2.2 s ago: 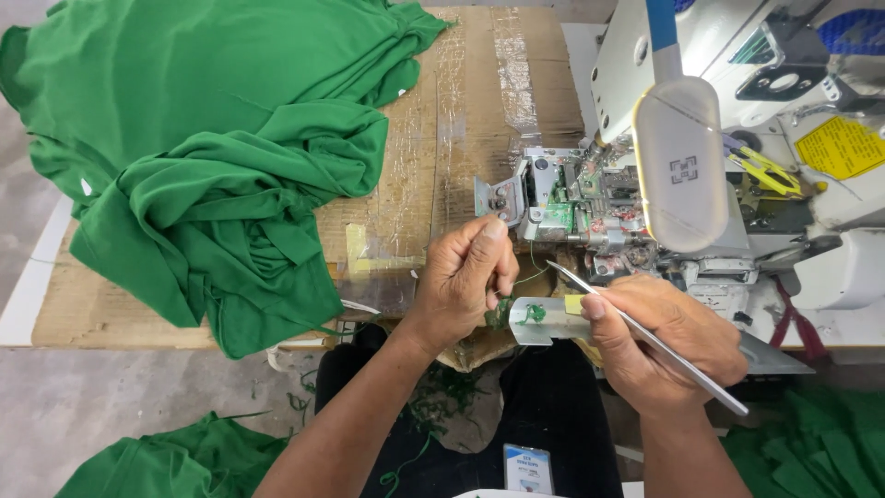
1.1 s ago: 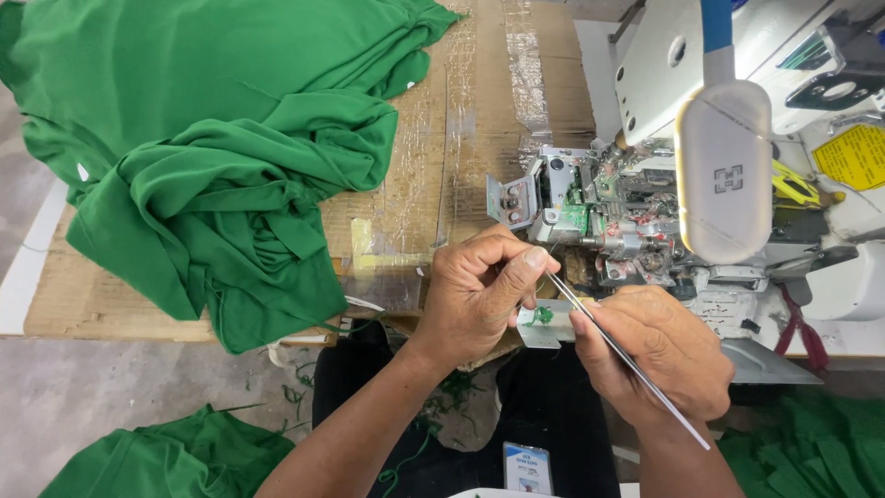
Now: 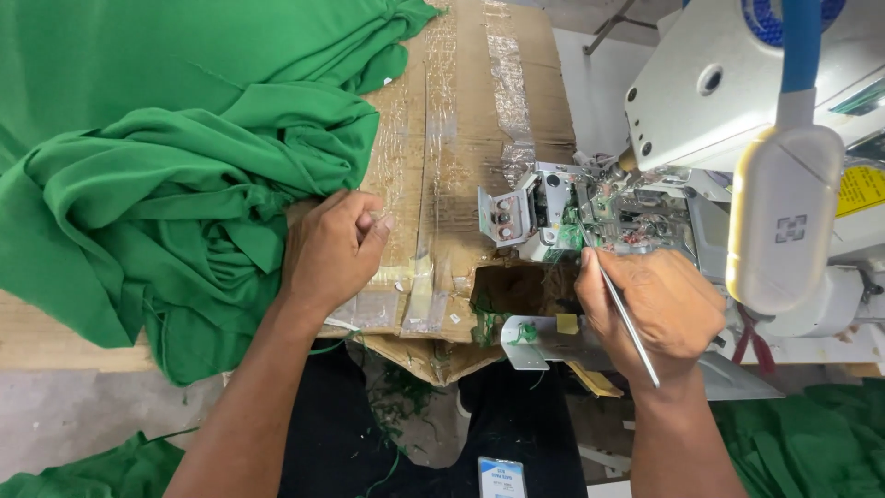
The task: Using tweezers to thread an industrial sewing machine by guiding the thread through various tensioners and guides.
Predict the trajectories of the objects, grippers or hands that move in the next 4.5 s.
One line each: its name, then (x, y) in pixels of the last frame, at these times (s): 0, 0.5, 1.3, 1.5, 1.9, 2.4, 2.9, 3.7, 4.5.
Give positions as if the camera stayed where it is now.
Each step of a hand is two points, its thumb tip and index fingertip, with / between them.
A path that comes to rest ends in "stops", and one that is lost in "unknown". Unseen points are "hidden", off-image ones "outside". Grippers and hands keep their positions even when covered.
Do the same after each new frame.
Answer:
long metal tweezers: (621, 308) (620, 308) (617, 301) (618, 300) (618, 298) (613, 300) (624, 298) (659, 416) (637, 365)
thin green sewing thread: (582, 231) (583, 232) (579, 226) (578, 225) (579, 223) (579, 227) (579, 225) (565, 313) (573, 363)
left hand: (387, 216)/(379, 206) (381, 228)/(379, 211) (383, 228)/(380, 212) (382, 229)/(380, 213) (382, 230)/(380, 213) (384, 231)/(382, 214) (385, 231)/(382, 214) (559, 285)/(568, 274) (570, 471)/(555, 454)
right hand: (595, 248)/(592, 256) (588, 244)/(592, 263) (589, 241)/(595, 261) (588, 241)/(595, 262) (590, 240)/(596, 262) (589, 240)/(592, 259) (591, 239)/(595, 258) (605, 366)/(607, 376) (565, 349)/(562, 339)

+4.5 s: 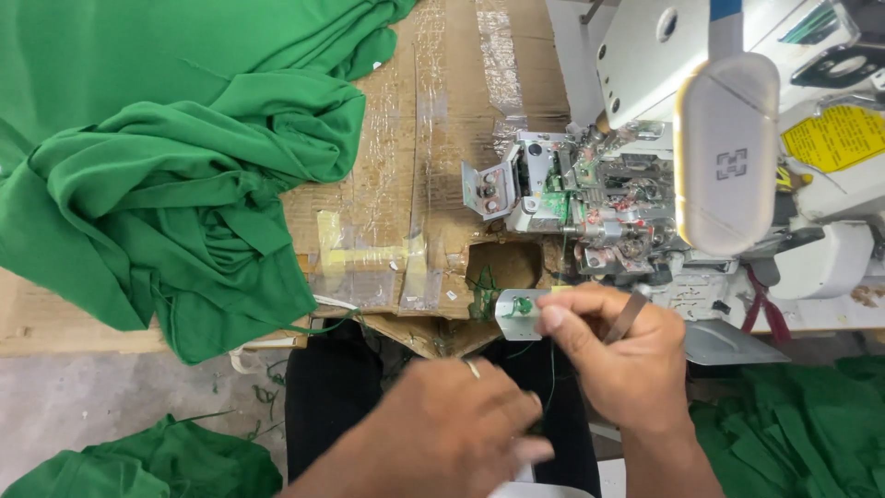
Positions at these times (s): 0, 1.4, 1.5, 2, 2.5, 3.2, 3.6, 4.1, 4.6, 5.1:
long metal tweezers: (619, 325) (611, 272) (641, 283) (671, 341) (627, 354) (626, 352) (631, 351) (618, 306) (593, 274) (591, 271)
thin green sewing thread: (553, 325) (512, 251) (522, 253) (532, 249) (532, 253) (533, 253) (534, 249) (544, 227) (541, 220) (553, 206)
left hand: (547, 427)/(534, 413) (475, 247)/(479, 274) (487, 238)/(484, 266) (518, 241)/(505, 283) (529, 241)/(535, 292) (521, 241)/(521, 287) (525, 245)/(517, 294) (359, 158)/(349, 190) (371, 168)/(357, 201) (373, 170)/(359, 200)
right hand: (547, 313)/(545, 303) (559, 247)/(552, 243) (620, 261)/(578, 250) (717, 365)/(650, 307) (575, 335)/(578, 318) (573, 311)/(577, 308) (581, 314)/(581, 317) (587, 248)/(583, 258) (574, 218)/(577, 255) (575, 215)/(573, 250)

